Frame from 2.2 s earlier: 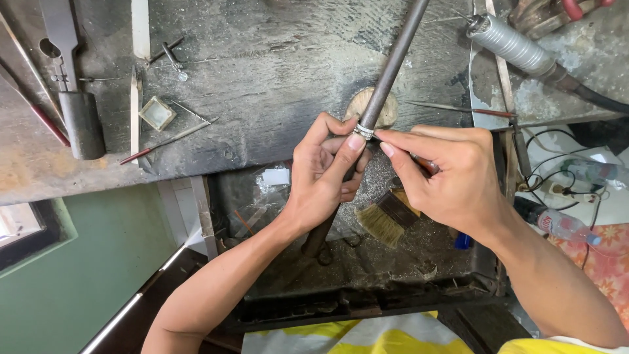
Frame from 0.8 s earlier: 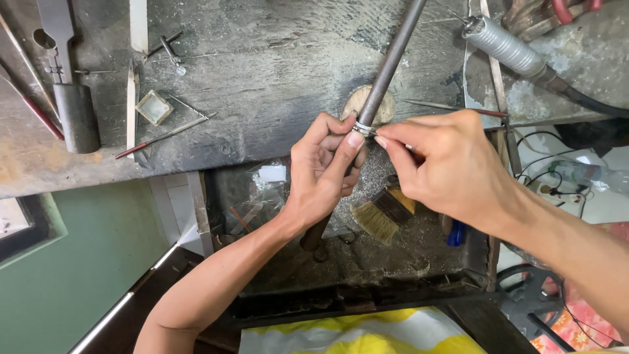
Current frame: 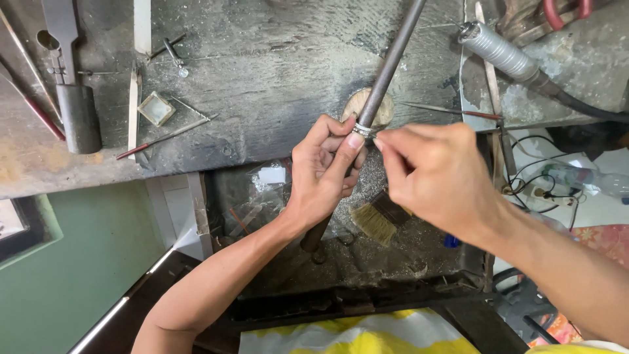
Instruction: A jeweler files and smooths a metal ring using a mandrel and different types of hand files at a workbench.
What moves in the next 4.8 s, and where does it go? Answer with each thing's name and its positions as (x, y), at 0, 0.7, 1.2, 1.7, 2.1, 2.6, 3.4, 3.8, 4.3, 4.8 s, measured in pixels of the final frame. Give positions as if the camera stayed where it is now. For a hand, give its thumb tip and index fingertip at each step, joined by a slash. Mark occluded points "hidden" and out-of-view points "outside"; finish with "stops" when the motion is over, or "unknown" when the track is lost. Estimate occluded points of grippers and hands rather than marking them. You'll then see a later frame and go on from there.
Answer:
graver with round wooden handle: (407, 153) (404, 154) hidden hidden hidden (419, 152) (408, 167) stops
right hand: (383, 141)/(379, 146) (383, 138)/(376, 142) (386, 145)/(379, 139) (386, 144)/(380, 150) (389, 157)/(389, 166) (401, 137)/(396, 125) (387, 144)/(377, 128) stops

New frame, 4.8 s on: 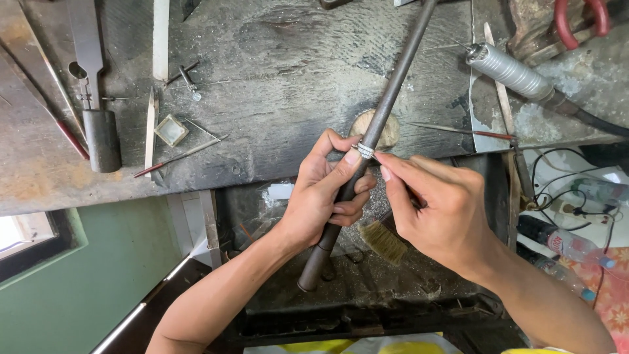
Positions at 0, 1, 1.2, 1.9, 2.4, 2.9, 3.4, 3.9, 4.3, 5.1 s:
graver with round wooden handle: (413, 194) hidden hidden hidden (410, 176) hidden hidden hidden (412, 180) (411, 182)
left hand: (358, 156)/(351, 159) (360, 156)/(348, 162) (360, 156)/(347, 167) (360, 159)/(345, 167) (358, 160)/(343, 171) (358, 159)/(343, 170) (357, 160)/(343, 170) (357, 159)/(343, 167) stops
right hand: (387, 167)/(376, 151) (392, 165)/(383, 156) (389, 165)/(384, 168) (390, 165)/(388, 169) (388, 164)/(375, 165) (399, 184)/(384, 159) (389, 168)/(378, 168) (394, 168)/(376, 158) (387, 166)/(374, 150) (385, 166)/(373, 151)

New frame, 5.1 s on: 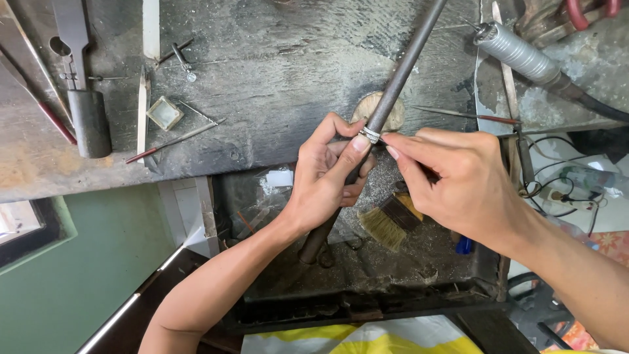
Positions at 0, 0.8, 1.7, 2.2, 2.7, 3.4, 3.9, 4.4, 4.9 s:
graver with round wooden handle: (421, 165) hidden (423, 148) (423, 148) (422, 148) hidden hidden hidden hidden
right hand: (394, 150)/(382, 134) (395, 145)/(397, 153) (391, 142)/(386, 144) (406, 163)/(393, 139) (392, 144)/(389, 152) (401, 162)/(390, 141) (398, 147)/(415, 168) (408, 147)/(403, 150) (427, 153)/(411, 142)

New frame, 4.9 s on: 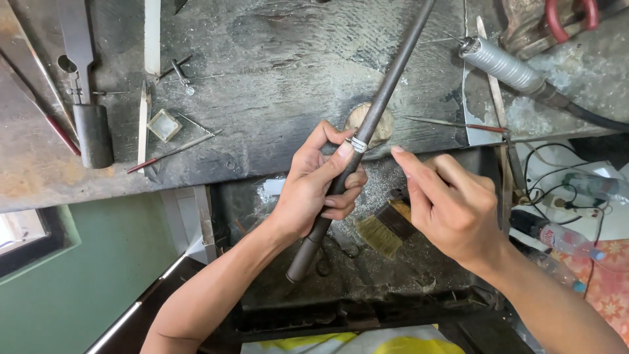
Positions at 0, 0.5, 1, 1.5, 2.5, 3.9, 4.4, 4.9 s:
long tapered steel ring mandrel: (368, 127) (367, 128) (379, 155) (353, 183) (344, 187) (574, 62) (494, 265) (476, 213)
silver ring: (358, 145) (357, 144) (370, 191) (365, 212) (360, 205) (321, 133) (344, 124) (377, 83)
left hand: (352, 147)/(341, 152) (350, 148)/(343, 153) (364, 209)/(394, 179) (361, 228)/(384, 206) (367, 212)/(367, 189) (329, 145)/(324, 119) (350, 137)/(337, 107) (383, 95)/(378, 68)
right hand: (415, 161)/(399, 150) (402, 167)/(385, 157) (328, 301)/(348, 286) (375, 288)/(385, 303) (382, 267)/(393, 262) (533, 185)/(535, 211) (507, 337)/outside (472, 288)/(470, 277)

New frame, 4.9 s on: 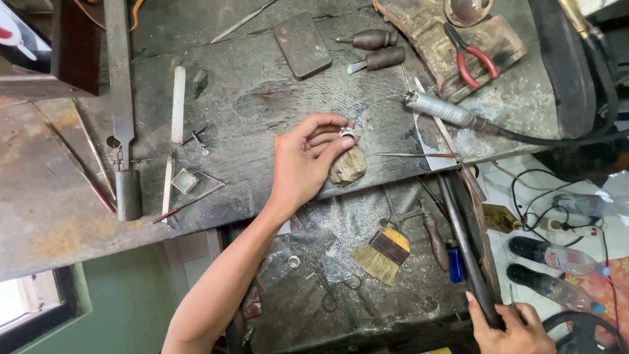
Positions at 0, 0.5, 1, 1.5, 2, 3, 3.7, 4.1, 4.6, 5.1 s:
silver ring: (347, 134) (351, 137) (350, 136) (348, 141) (349, 150) (358, 160) (350, 152) (345, 165) stops
graver with round wooden handle: hidden (472, 191) (413, 125) (410, 134) stops
needle file with red handle: (416, 154) (416, 154) (416, 154) (417, 160) (419, 208) (361, 194) (364, 192) (357, 190) (358, 194) (357, 200)
left hand: (352, 142)/(345, 124) (356, 153)/(351, 124) (354, 153)/(347, 117) (349, 148)/(346, 130) (350, 158)/(345, 146) (361, 166)/(355, 159) (354, 157)/(352, 149) (342, 165)/(342, 166) (342, 171)/(340, 177) (333, 168)/(335, 178)
right hand: (475, 310)/(469, 299) (479, 200)/(472, 178) (400, 136)/(408, 124) (408, 156)/(415, 154) (422, 222)/(417, 206) (359, 207)/(362, 187) (367, 208)/(367, 185) (363, 199)/(357, 179) (363, 203)/(355, 187) (358, 212)/(358, 194)

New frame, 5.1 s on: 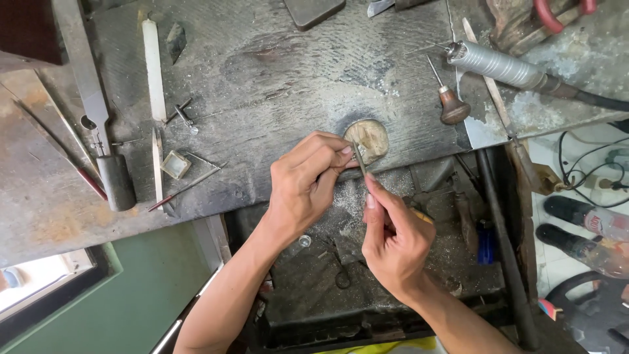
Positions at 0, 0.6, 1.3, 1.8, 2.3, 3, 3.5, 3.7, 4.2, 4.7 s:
needle file with red handle: (370, 189) (370, 182) (363, 164) (367, 170) (369, 170) (367, 173) (376, 187) (377, 188) (380, 194) (383, 183)
left hand: (340, 152)/(342, 165) (348, 152)/(343, 165) (347, 151)/(344, 166) (351, 154)/(345, 170) (352, 153)/(344, 169) (351, 152)/(344, 166) (353, 153)/(343, 168) (353, 153)/(343, 168) (354, 153)/(344, 168) (353, 154)/(353, 149)
right hand: (371, 203)/(371, 182) (373, 191)/(365, 171) (370, 177)/(359, 159) (373, 185)/(364, 167) (374, 185)/(366, 164) (373, 186)/(364, 166) (388, 203)/(381, 185) (387, 204)/(380, 188) (389, 209)/(382, 192) (390, 202)/(384, 181)

